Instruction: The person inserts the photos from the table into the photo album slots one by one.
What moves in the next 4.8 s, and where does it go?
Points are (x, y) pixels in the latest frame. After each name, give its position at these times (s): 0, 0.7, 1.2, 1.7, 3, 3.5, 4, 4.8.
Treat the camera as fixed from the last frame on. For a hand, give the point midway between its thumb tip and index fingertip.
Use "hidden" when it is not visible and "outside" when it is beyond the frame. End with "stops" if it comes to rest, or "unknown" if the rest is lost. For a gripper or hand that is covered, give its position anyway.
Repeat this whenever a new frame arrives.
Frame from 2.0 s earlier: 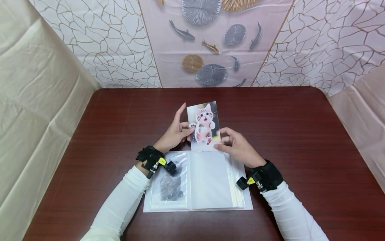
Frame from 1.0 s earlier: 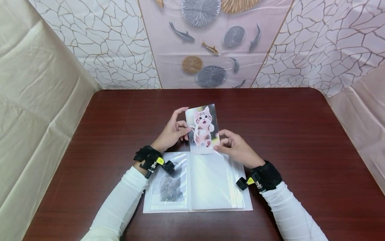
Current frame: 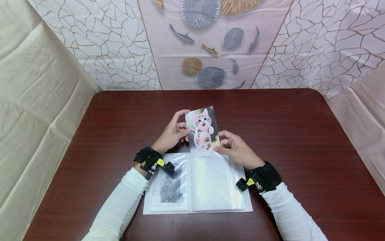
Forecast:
pink and white kitten photo: (203, 132) (204, 135) (204, 139) (205, 141) (206, 147) (206, 148) (205, 149) (207, 153)
left hand: (194, 120) (195, 123) (198, 125) (198, 126) (201, 130) (201, 131) stops

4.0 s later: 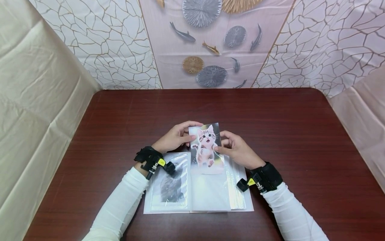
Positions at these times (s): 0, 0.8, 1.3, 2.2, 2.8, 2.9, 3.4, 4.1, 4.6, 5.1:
pink and white kitten photo: (206, 149) (207, 152) (207, 153) (208, 156) (208, 157) (208, 158) (208, 162) (210, 167) (210, 170) (210, 174)
left hand: (203, 131) (203, 133) (204, 134) (205, 136) (205, 137) (205, 137) (206, 139) (207, 142) (208, 144) (209, 147)

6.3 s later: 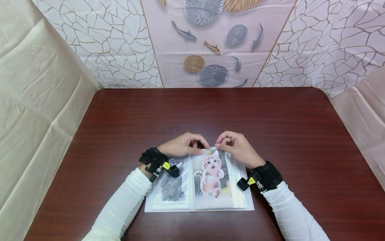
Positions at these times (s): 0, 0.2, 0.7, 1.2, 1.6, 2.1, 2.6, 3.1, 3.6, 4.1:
white photo album: (199, 181) (199, 181) (199, 181) (199, 181) (199, 181) (199, 181) (201, 180) (210, 178) (216, 178) (216, 178)
left hand: (210, 150) (208, 150) (196, 154) (173, 150) (167, 148) (170, 147) (177, 143) (189, 144) (197, 152) (202, 155)

